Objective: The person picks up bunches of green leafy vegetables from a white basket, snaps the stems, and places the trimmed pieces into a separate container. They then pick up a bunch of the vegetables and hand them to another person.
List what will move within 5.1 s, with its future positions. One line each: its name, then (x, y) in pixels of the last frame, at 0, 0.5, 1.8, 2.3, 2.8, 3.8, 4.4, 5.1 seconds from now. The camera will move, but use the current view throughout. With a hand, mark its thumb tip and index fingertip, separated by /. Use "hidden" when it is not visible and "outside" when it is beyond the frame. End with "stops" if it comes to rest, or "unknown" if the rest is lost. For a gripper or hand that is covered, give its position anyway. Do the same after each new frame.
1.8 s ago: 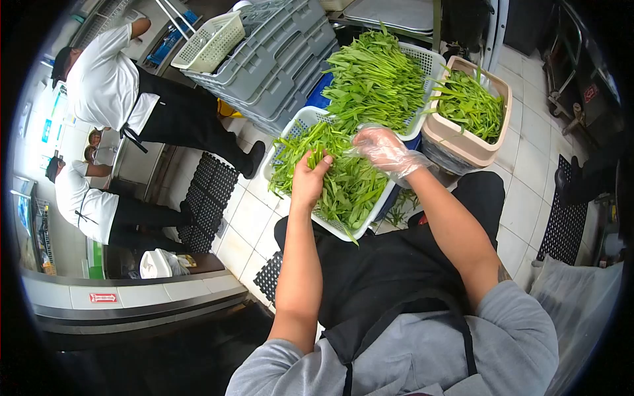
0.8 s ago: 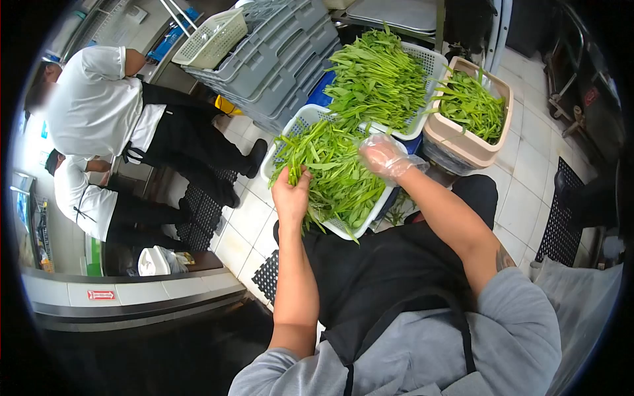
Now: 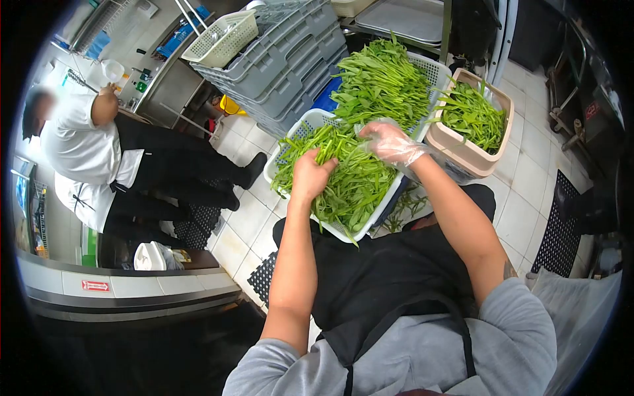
bunch of green leafy stems: (322, 156) (322, 159) (396, 56) hidden hidden hidden hidden hidden
left hand: (335, 161)/(330, 153) (335, 165)/(329, 160) (412, 78)/(403, 58) (374, 57)/(366, 45) (340, 226)/(350, 218) (345, 178)/(341, 176) (339, 155)/(331, 149) (346, 176)/(343, 175)
right hand: (365, 147)/(361, 135) (341, 153)/(338, 156) (379, 198)/(378, 193) (381, 195)/(382, 191) (376, 192)/(377, 188) (368, 189)/(370, 183) (362, 134)/(349, 122) (365, 174)/(367, 172)

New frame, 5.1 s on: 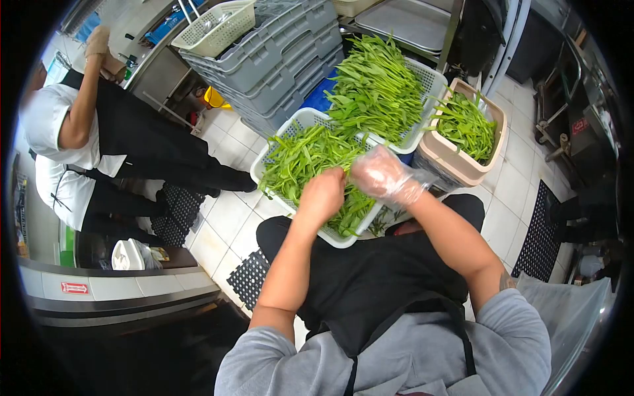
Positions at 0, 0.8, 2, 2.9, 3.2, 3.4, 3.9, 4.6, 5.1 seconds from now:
bunch of green leafy stems: (343, 178) (307, 201) (306, 168) (326, 171) (330, 178) (320, 173) (311, 156) (342, 164) (302, 141)
left hand: (342, 181)/(338, 180) (347, 181)/(342, 165) (320, 171)/(312, 164) (336, 181)/(327, 175) (343, 186)/(335, 186) (339, 174)/(338, 172) (322, 154)/(318, 151) (352, 166)/(345, 160) (325, 141)/(321, 135)
right hand: (361, 180)/(363, 178) (369, 180)/(363, 171) (376, 174)/(385, 189) (349, 178)/(353, 165) (348, 179)/(352, 178) (347, 178)/(351, 181) (361, 202)/(372, 198) (369, 202)/(375, 203) (355, 172)/(362, 150)

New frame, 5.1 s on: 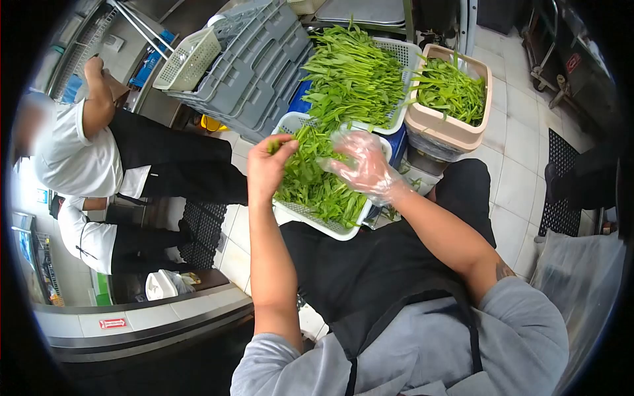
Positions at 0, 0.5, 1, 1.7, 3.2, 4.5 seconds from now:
bunch of green leafy stems: (275, 148) (313, 156) (298, 151) (325, 171) (304, 142) (331, 176)
left hand: (295, 142)/(292, 138) (325, 157)/(320, 153) (314, 149)/(310, 141) (322, 175)/(325, 172) (317, 140)/(317, 131) (329, 181)/(330, 171)
right hand: (334, 165)/(336, 142) (333, 134)/(329, 131) (344, 140)/(344, 136) (340, 173)/(342, 166) (334, 131)/(339, 123) (346, 182)/(348, 174)

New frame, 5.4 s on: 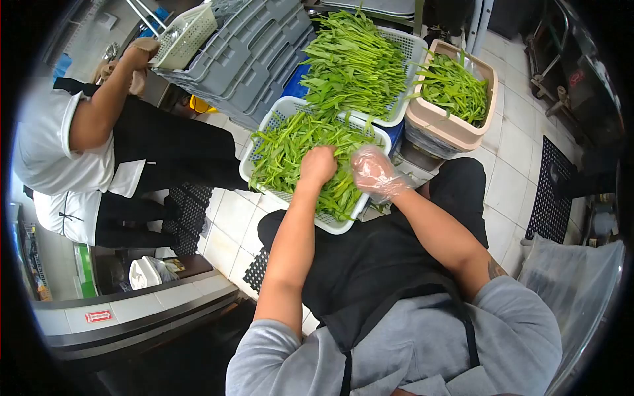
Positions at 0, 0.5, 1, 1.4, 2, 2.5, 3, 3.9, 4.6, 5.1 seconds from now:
bunch of green leafy stems: (325, 168) (316, 145) (287, 147) (255, 173) (305, 158) (309, 154) (300, 157) (286, 156) (316, 157) (281, 168)
left hand: (335, 158)/(333, 151) (323, 147)/(319, 137) (299, 140)/(300, 134) (260, 156)/(262, 152) (313, 160)/(307, 151) (321, 160)/(313, 150) (314, 151)/(317, 143) (297, 148)/(291, 141) (321, 147)/(313, 147) (295, 161)/(290, 161)
right hand: (357, 173)/(359, 170) (349, 134)/(347, 122) (335, 131)/(336, 127) (338, 157)/(344, 149) (346, 129)/(348, 121) (330, 153)/(327, 146) (334, 156)/(336, 149) (340, 143)/(346, 145) (347, 192)/(354, 185) (345, 131)/(348, 132)

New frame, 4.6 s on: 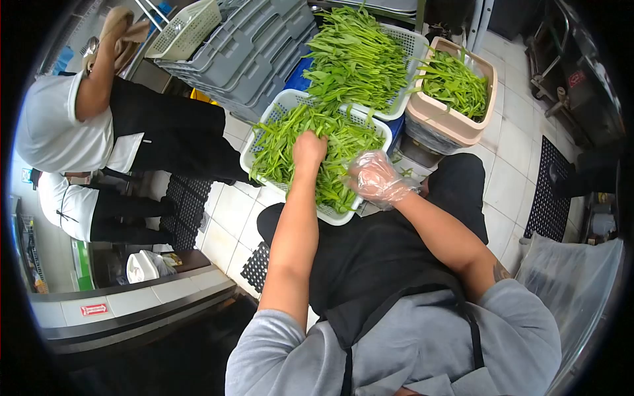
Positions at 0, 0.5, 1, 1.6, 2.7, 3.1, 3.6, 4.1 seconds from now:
bunch of green leafy stems: (317, 148) (283, 158) (273, 168) (307, 135) (283, 157) (307, 145) (254, 149) (313, 148)
left hand: (323, 138)/(314, 139) (297, 151)/(292, 151) (282, 159)/(281, 156) (320, 131)/(317, 123) (294, 157)/(297, 151) (313, 146)/(307, 144) (266, 137)/(266, 137) (319, 153)/(313, 143)
right hand: (348, 183)/(355, 176) (347, 122)/(349, 124) (342, 128)/(342, 124) (323, 118)/(321, 105) (335, 131)/(343, 126) (353, 158)/(347, 153) (353, 136)/(354, 131) (343, 143)/(339, 135)

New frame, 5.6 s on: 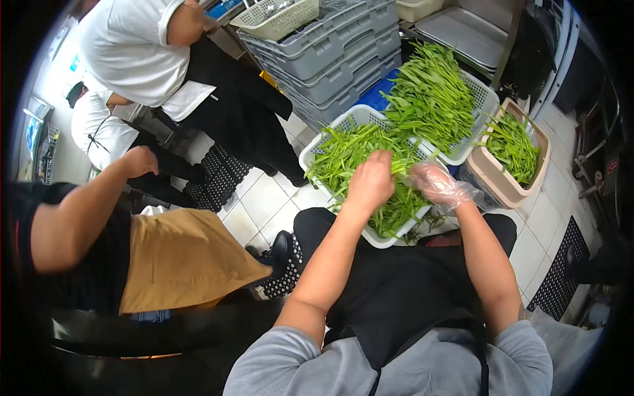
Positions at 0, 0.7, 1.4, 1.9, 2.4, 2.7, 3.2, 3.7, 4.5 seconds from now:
bunch of green leafy stems: (394, 174) (369, 171) (373, 153) (414, 32) (445, 75) hidden hidden hidden hidden
left hand: (391, 170)/(388, 157) (374, 172)/(371, 167) (384, 153)/(377, 148) (422, 39)/(417, 27) (456, 101)/(453, 73) (451, 90)/(448, 65) (391, 209)/(392, 185) (363, 180)/(356, 167) (394, 189)/(395, 166)
right hand: (417, 180)/(414, 175) (392, 164)/(394, 137) (426, 195)/(423, 184) (456, 187)/(454, 183) (461, 179)/(459, 175) (458, 181)/(457, 178) (419, 178)/(418, 172) (428, 174)/(426, 163) (436, 161)/(433, 156)

